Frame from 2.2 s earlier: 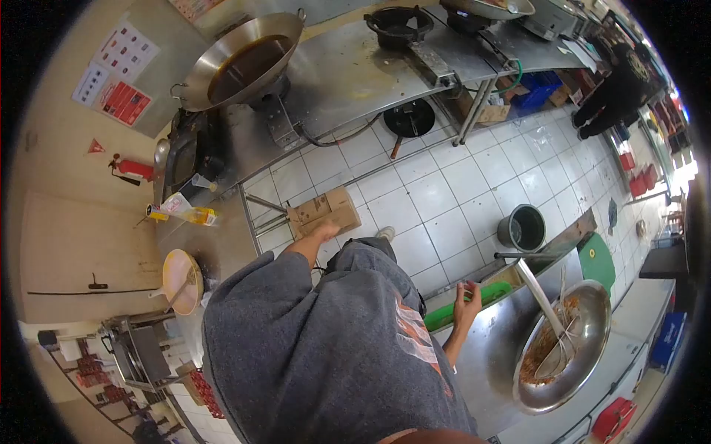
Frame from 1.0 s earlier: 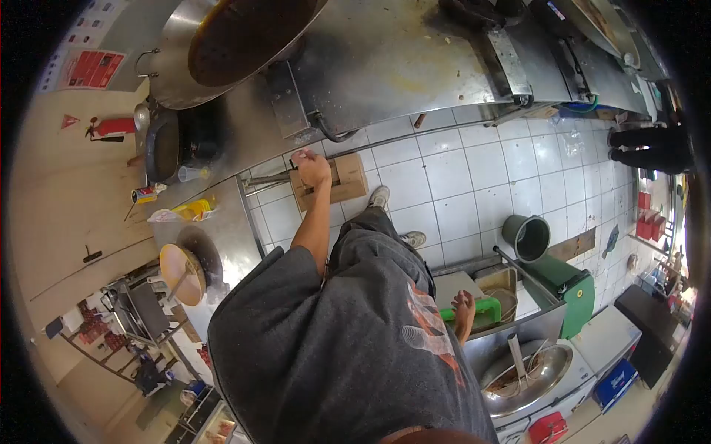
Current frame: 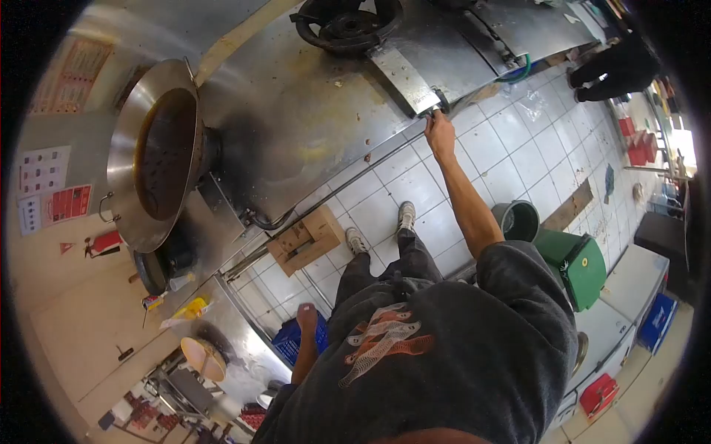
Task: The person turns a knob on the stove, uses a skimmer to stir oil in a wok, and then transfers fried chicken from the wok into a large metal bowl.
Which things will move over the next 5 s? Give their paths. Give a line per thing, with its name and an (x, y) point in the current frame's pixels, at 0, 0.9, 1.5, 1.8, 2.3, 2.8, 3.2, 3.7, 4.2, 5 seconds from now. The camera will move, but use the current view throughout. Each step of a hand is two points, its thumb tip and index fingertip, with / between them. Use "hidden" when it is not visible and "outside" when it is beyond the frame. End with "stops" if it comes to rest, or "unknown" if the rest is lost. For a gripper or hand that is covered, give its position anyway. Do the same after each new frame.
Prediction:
black stove knob: (431, 112) (432, 158) (268, 250) (245, 248) (240, 245) (247, 237) stops
left hand: (312, 305)/(312, 307) (334, 327)/(335, 327) (294, 329)/(294, 327) (267, 332)/(265, 329) (254, 331)/(253, 328) (254, 332)/(253, 329) (250, 331)/(249, 328) (253, 334)/(252, 330) (255, 337)/(254, 334) (261, 342)/(260, 338)
right hand: (428, 118)/(434, 117) (427, 157)/(430, 157) (268, 257)/(271, 251) (242, 253)/(245, 252) (237, 250)/(240, 252) (249, 239)/(246, 243) (251, 235)/(250, 237) (244, 240)/(247, 241) (245, 238)/(244, 240) (243, 244)/(248, 241)

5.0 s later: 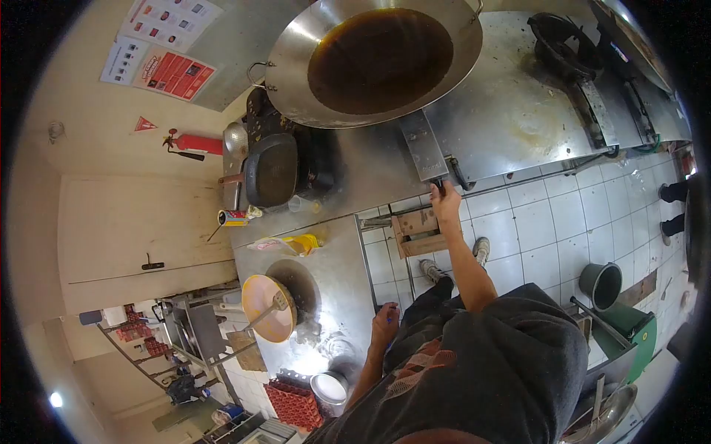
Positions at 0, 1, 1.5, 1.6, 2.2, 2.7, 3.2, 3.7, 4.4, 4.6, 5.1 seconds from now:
large wire skimmer with long steel handle: (598, 402) (598, 402) (598, 402) (598, 402) (598, 402) (598, 402) (598, 402) (598, 402) (589, 428) (580, 436) (590, 439)
left hand: (397, 311)/(396, 306) (417, 318)/(415, 312) (436, 315)/(433, 310) (433, 315)/(430, 311) (431, 319)/(428, 314) (441, 313)/(438, 308) (426, 293)/(425, 291) (472, 255)/(469, 255) (565, 316)/(562, 312) (572, 327)/(569, 323) (592, 316)/(592, 310)
right hand: (436, 188)/(439, 188) (443, 180)/(431, 188) (441, 181)/(429, 185) (442, 181)/(432, 184) (445, 182)/(448, 187) (447, 190)/(447, 186) (480, 240)/(482, 232) (539, 353)/(539, 352) (595, 409)/(589, 407) (571, 424)/(564, 427) (590, 428)/(584, 439)

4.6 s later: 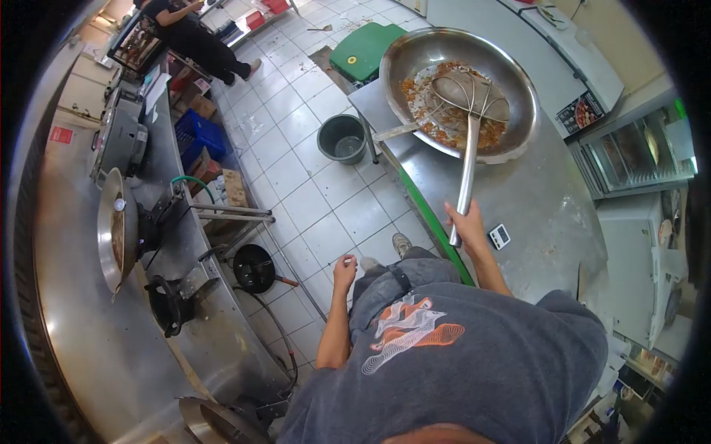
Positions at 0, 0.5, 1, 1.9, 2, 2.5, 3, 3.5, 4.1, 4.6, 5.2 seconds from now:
large wire skimmer with long steel handle: (472, 131) (462, 126) (468, 127) (466, 146) (469, 156) (468, 155) (468, 161) (505, 146) (498, 144) stops
fine mesh skimmer with wooden grip: (429, 118) (429, 118) (444, 129) (468, 138) (468, 138) (468, 138) (468, 138) (468, 138) (474, 125) (469, 128) (443, 105)
left hand: (354, 258)/(354, 258) (336, 231)/(334, 229) (336, 302)/(338, 304) (323, 277)/(325, 277) (324, 280)/(324, 282) (354, 331)/(358, 331) (356, 341)/(361, 342) (345, 338)/(349, 338) (350, 318)/(351, 318) (351, 318)/(351, 319) (358, 268)/(357, 267)
right hand: (448, 206)/(459, 204) (436, 176)/(460, 162) (412, 127)/(413, 136) (452, 176)/(457, 172) (458, 188)/(482, 174) (433, 215)/(456, 183) (457, 215)/(470, 180) (505, 198)/(530, 180) (457, 167)/(477, 150) (488, 154)/(486, 154) (481, 118)/(482, 118)

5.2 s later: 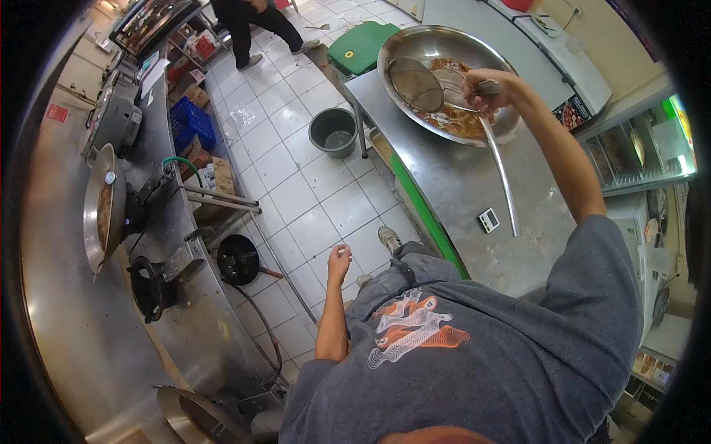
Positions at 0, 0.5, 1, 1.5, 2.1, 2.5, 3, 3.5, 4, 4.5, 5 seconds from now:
fine mesh skimmer with wooden grip: (438, 88) (463, 64) (494, 43) (488, 57) (294, 110) (165, 382) (183, 428) (207, 440) outside outside outside
left hand: (348, 247)/(347, 247) (341, 290)/(341, 292) (341, 289)/(342, 291) (336, 288)/(339, 291) (367, 339)/(369, 339) (389, 363)/(392, 361) (383, 370)/(383, 367) (365, 367)/(364, 363) (367, 382)/(369, 376) (387, 359)/(388, 354) (379, 371)/(381, 366)
right hand: (473, 95)/(474, 96) (511, 111)/(505, 100) (521, 106)/(520, 93) (511, 113)/(506, 102) (327, 125)/(320, 118) (164, 366)/(162, 360) (168, 425)/(170, 422) (198, 431)/(196, 430) (210, 440)/(212, 440) (200, 443)/(201, 441) (191, 439)/(192, 436)

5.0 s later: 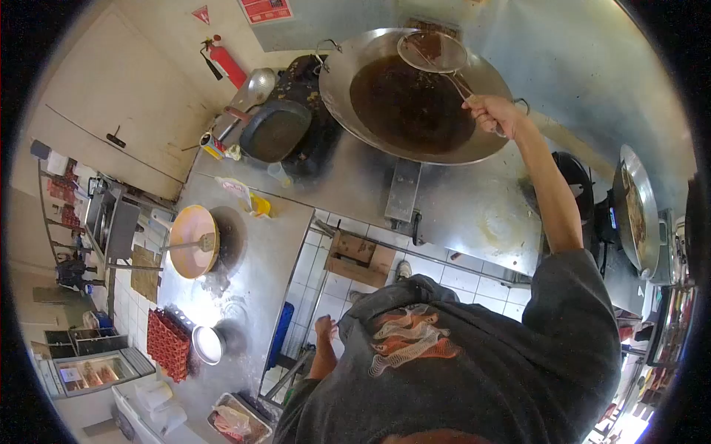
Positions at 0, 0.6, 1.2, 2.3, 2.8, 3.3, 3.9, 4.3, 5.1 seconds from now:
fine mesh skimmer with wooden grip: (451, 73) (456, 96) (454, 104) (479, 128) (453, 130) (484, 163) outside outside outside
left hand: (330, 318)/(332, 322) (331, 330)/(334, 331) (326, 312)/(327, 312) (355, 265)/(354, 267) (321, 282)/(319, 282) (328, 278)/(327, 279) (355, 321)/(350, 319) (420, 359)/(419, 353) (390, 356)/(388, 355)
right hand: (470, 101)/(469, 106) (476, 121)/(473, 126) (484, 135)/(483, 138) (479, 157)/(487, 164) (457, 174)/(456, 180) (498, 217)/(492, 210) outside outside outside

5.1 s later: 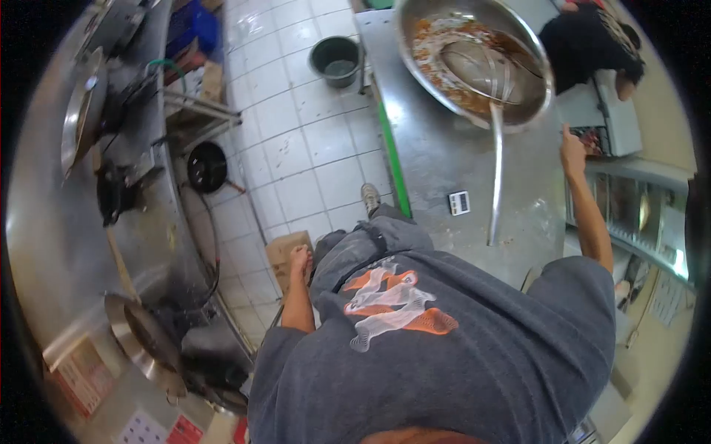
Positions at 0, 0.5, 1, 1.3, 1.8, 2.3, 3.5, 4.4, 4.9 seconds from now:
fine mesh skimmer with wooden grip: (533, 75) (535, 74) (522, 62) (514, 54) (517, 55) (533, 60) (530, 50) stops
right hand: (569, 140)/(566, 125) (558, 133)/(555, 122) (548, 117)/(546, 109) (547, 105)/(543, 97) (549, 107)/(545, 97) (553, 115)/(552, 104) (552, 108)/(549, 100) stops

